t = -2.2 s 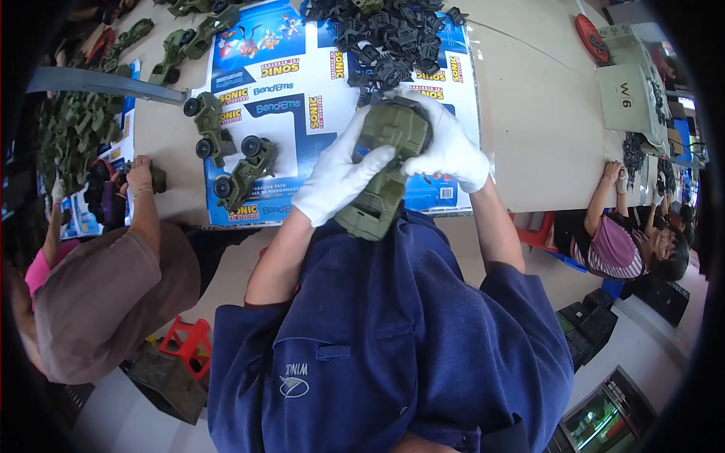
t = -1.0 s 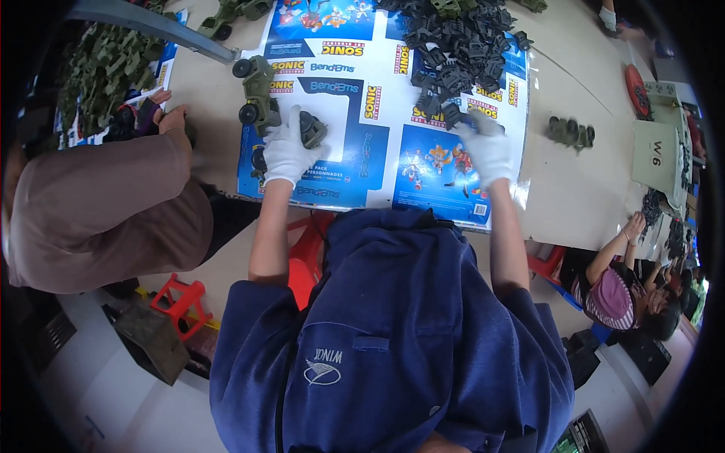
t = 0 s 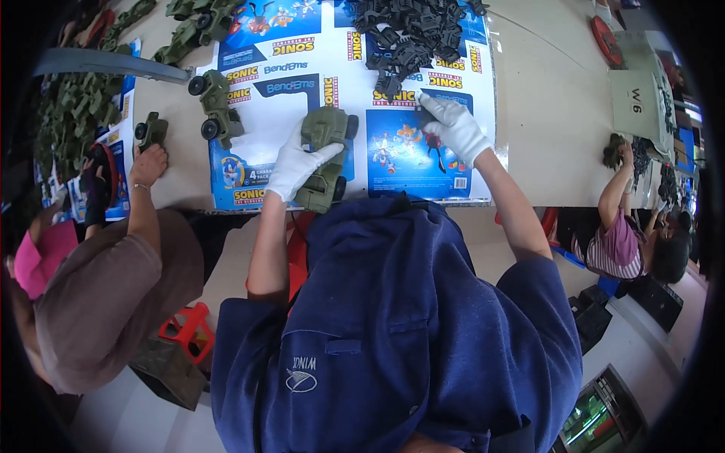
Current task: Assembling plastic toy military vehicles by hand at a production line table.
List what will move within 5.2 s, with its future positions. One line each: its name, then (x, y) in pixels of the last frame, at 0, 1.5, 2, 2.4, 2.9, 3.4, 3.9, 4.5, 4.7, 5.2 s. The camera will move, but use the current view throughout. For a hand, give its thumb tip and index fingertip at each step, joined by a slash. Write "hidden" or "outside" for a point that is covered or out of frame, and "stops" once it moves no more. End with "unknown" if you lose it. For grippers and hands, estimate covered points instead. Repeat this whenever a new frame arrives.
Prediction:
green toy military vehicle: (323, 159) (393, 179) (390, 196) (492, 82) (573, 34) hidden hidden hidden hidden hidden
green toy military vehicle: hidden hidden (259, 95) (331, 96) (337, 117) (300, 142) (279, 133) (365, 177) (366, 179) (370, 182)
black plastic part: (426, 116) (391, 95) (390, 124) hidden hidden hidden hidden hidden hidden hidden
black plastic part: hidden (526, 116) (526, 116) (502, 113) (482, 111) (441, 123) (434, 127) (421, 134) stops
left hand: (338, 146)/(316, 118) (395, 149)/(375, 92) (379, 137)/(379, 118) (374, 114)/(360, 90) (340, 157)/(311, 126) (297, 138)/(293, 125) (293, 124)/(256, 103) (376, 182)/(356, 121) (385, 180)/(360, 123) (393, 181)/(368, 134)
right hand: (429, 124)/(418, 101) (400, 167)/(393, 88) (385, 169)/(400, 112) (522, 85)/(513, 81) (471, 115)/(477, 105) (444, 124)/(461, 139) (433, 136)/(454, 111) (414, 135)/(398, 110) (428, 131)/(404, 105) (427, 138)/(405, 109)

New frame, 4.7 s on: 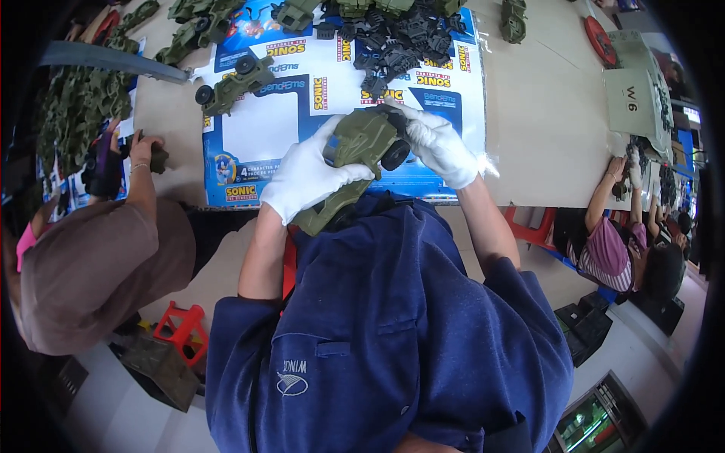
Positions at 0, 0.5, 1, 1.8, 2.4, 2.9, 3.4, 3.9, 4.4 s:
green toy military vehicle: (234, 84) (234, 84) (234, 84) (234, 84) (234, 83) (282, 129) (312, 141) (323, 151) (351, 162)
green toy military vehicle: (348, 170) (352, 173) (381, 165) (379, 185) (545, 97) (545, 97) (545, 97) hidden hidden
black plastic part: (392, 116) (393, 121) (392, 90) (386, 101) hidden hidden hidden hidden hidden
black plastic part: hidden hidden hidden hidden hidden (387, 116) (416, 125) (428, 121) (394, 112)
left hand: (368, 172)/(346, 119) (376, 173)/(354, 130) (373, 130)/(363, 89) (370, 118)/(377, 102) (247, 99)/(229, 75) (296, 147)/(291, 157) (331, 148)/(306, 98) (337, 148)/(314, 115) (375, 163)/(360, 117)
right hand: (411, 124)/(388, 101) (410, 132)/(389, 105) (392, 159)/(387, 84) (392, 133)/(399, 101) (414, 90)/(425, 74) (386, 128)/(388, 103) (422, 128)/(414, 109) (423, 127)/(435, 105) (411, 117)/(392, 102)

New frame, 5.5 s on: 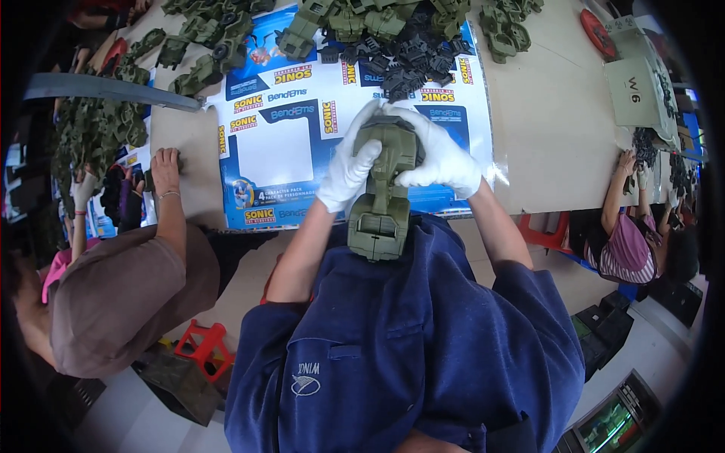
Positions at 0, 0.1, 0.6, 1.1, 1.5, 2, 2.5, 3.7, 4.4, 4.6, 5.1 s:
green toy military vehicle: (383, 189) (382, 188) (377, 184) (593, 103) (593, 103) (593, 103) (593, 103) hidden hidden hidden hidden
green toy military vehicle: hidden hidden hidden (236, 37) (250, 54) (323, 164) (325, 165) (366, 186) (370, 191) stops
black plastic part: hidden hidden hidden (423, 157) (426, 149) (435, 145) (428, 151) (399, 136) (408, 144) (408, 143) (404, 139)
left hand: (382, 148)/(373, 108) (379, 141)/(373, 113) (365, 131)/(371, 124) (253, 56)/(224, 46) (253, 83)/(228, 69) (309, 186)/(286, 173) (341, 160)/(309, 131) (388, 187)/(363, 140) (396, 194)/(374, 146) (397, 192)/(377, 148) (398, 185)/(375, 142)
right hand: (398, 182)/(392, 107) (391, 181)/(393, 107) (381, 145)/(387, 118) (490, 122)/(511, 111) (411, 160)/(436, 137) (432, 149)/(448, 131) (424, 165)/(424, 132) (416, 139)/(394, 130) (421, 146)/(403, 132) (421, 146)/(404, 130) (413, 181)/(401, 125)

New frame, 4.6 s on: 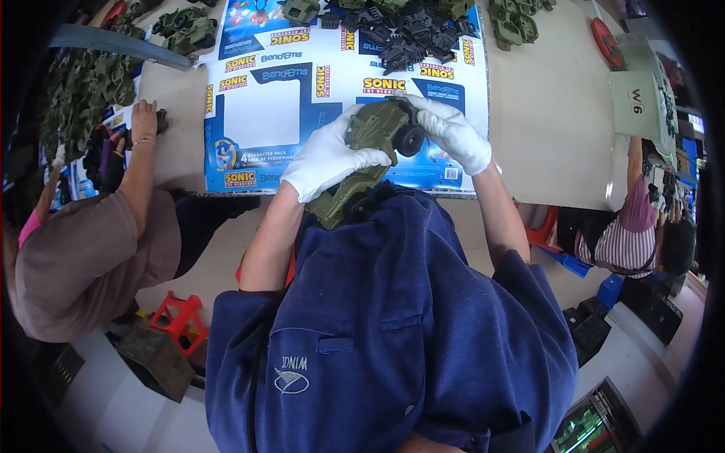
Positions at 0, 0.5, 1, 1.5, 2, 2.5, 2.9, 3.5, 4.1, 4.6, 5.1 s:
green toy military vehicle: (360, 162) (363, 157) (377, 159) (374, 167) (374, 163) (370, 167) (367, 175) (538, 97) (538, 97) hidden hidden
green toy military vehicle: hidden hidden hidden hidden (151, 127) (151, 127) (151, 127) (229, 86) (300, 102) (336, 109) (389, 138)
black plastic part: (403, 108) (400, 102) (395, 84) (382, 91) (375, 92) (375, 96) (369, 101) hidden hidden hidden hidden
black plastic part: hidden hidden hidden hidden hidden hidden hidden hidden (431, 85) (425, 119) (425, 99)
left hand: (386, 158)/(369, 113) (389, 151)/(368, 107) (402, 134)/(380, 76) (400, 141)/(372, 84) (393, 132)/(366, 88) (384, 129)/(373, 92) (355, 105)/(365, 99) (272, 95)/(244, 70) (310, 109)/(297, 93) (330, 115)/(310, 90) (377, 137)/(349, 103)
right hand: (417, 115)/(400, 98) (404, 149)/(398, 93) (396, 156)/(398, 78) (388, 154)/(385, 82) (386, 155)/(386, 83) (377, 154)/(381, 87) (375, 120)/(381, 95) (440, 72)/(455, 55) (426, 92)/(437, 76) (433, 130)/(446, 104) (429, 113)/(426, 92)

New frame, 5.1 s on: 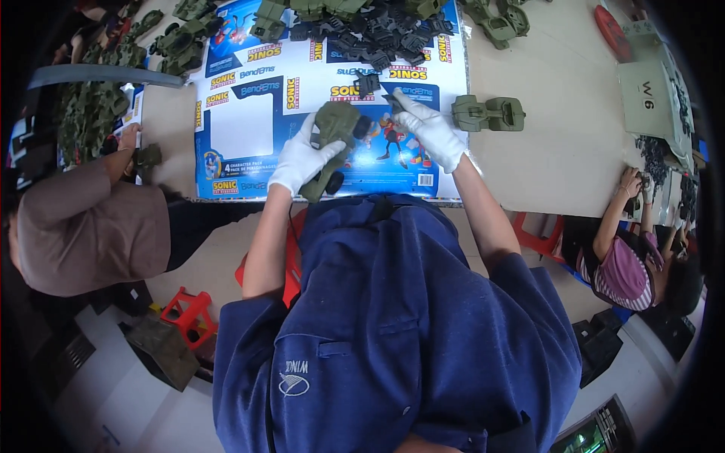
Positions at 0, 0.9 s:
green toy military vehicle: (330, 149) (339, 184)
left hand: (343, 145)/(318, 113) (378, 166)/(356, 123)
right hand: (399, 117)/(398, 95) (419, 118)/(393, 99)

